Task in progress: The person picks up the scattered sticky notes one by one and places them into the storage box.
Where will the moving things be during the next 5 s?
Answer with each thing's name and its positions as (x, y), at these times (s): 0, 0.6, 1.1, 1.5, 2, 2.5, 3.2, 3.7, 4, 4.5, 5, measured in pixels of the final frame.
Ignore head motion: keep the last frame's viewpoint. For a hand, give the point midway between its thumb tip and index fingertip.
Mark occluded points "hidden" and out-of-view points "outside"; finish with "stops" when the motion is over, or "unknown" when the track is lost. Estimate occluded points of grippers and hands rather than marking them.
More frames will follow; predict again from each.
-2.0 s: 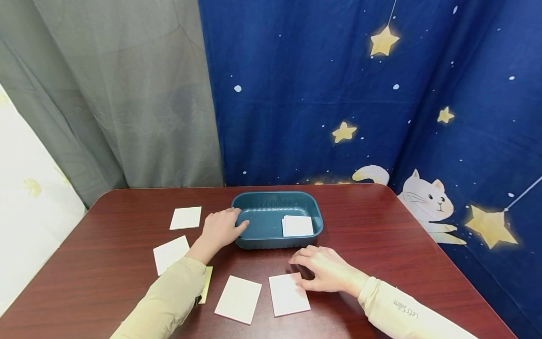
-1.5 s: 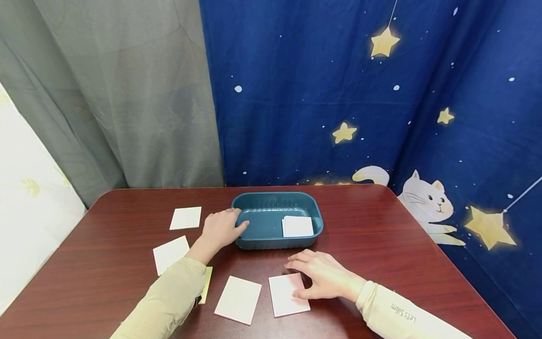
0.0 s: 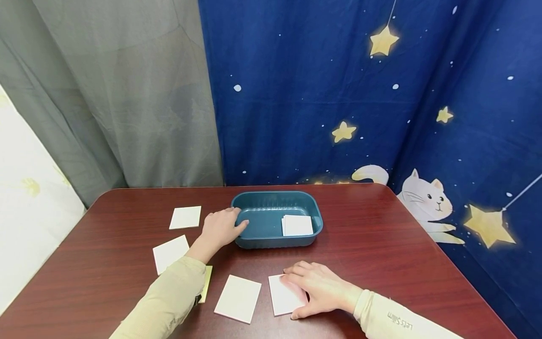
pale pink sticky note pad: (289, 294) (289, 294) (289, 294) (289, 293) (289, 292) (291, 291) (293, 292) (293, 286) (294, 282) (296, 272) (298, 266)
right hand: (281, 299) (280, 299) (280, 300) (281, 300) (283, 299) (283, 299) (285, 299) (286, 295) (287, 290) (289, 280) (291, 274)

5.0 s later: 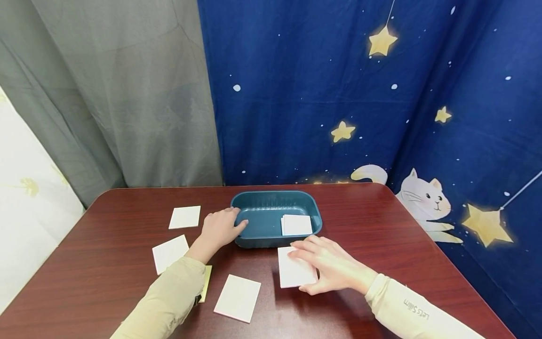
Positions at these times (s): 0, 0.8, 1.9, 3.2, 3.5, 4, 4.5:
pale pink sticky note pad: (297, 266) (299, 256) (300, 244) (303, 229) (302, 226) (302, 223) (301, 220)
right hand: (290, 273) (292, 265) (293, 252) (296, 236) (295, 234) (295, 231) (294, 227)

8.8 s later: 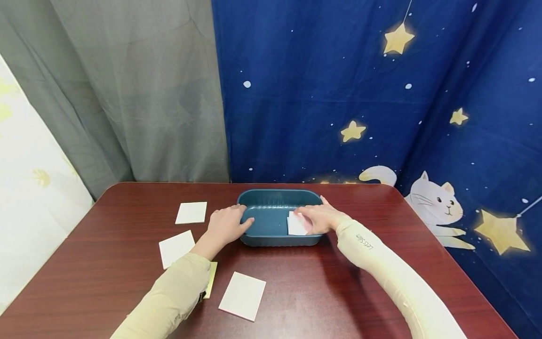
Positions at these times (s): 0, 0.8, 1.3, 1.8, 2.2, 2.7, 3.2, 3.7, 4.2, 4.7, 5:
left hand: (244, 215) (244, 215) (244, 215) (245, 215) (245, 216) (246, 216) (260, 251) (257, 294) (254, 306) (252, 301) (253, 300)
right hand: (295, 224) (295, 224) (295, 225) (295, 223) (300, 216) (313, 210) stops

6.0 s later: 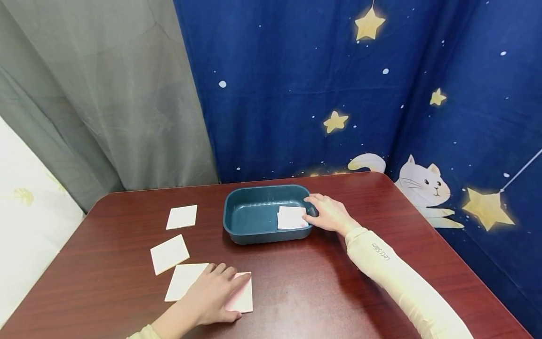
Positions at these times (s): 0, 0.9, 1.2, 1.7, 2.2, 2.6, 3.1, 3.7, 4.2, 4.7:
cream-pink sticky note pad: (231, 293) (237, 276) (237, 262) (238, 238) (242, 227) (244, 221) (245, 216) (246, 214) (248, 215) (252, 215)
left hand: (240, 295) (242, 276) (241, 262) (241, 239) (244, 228) (245, 222) (247, 217) (247, 215) (250, 217) (253, 217)

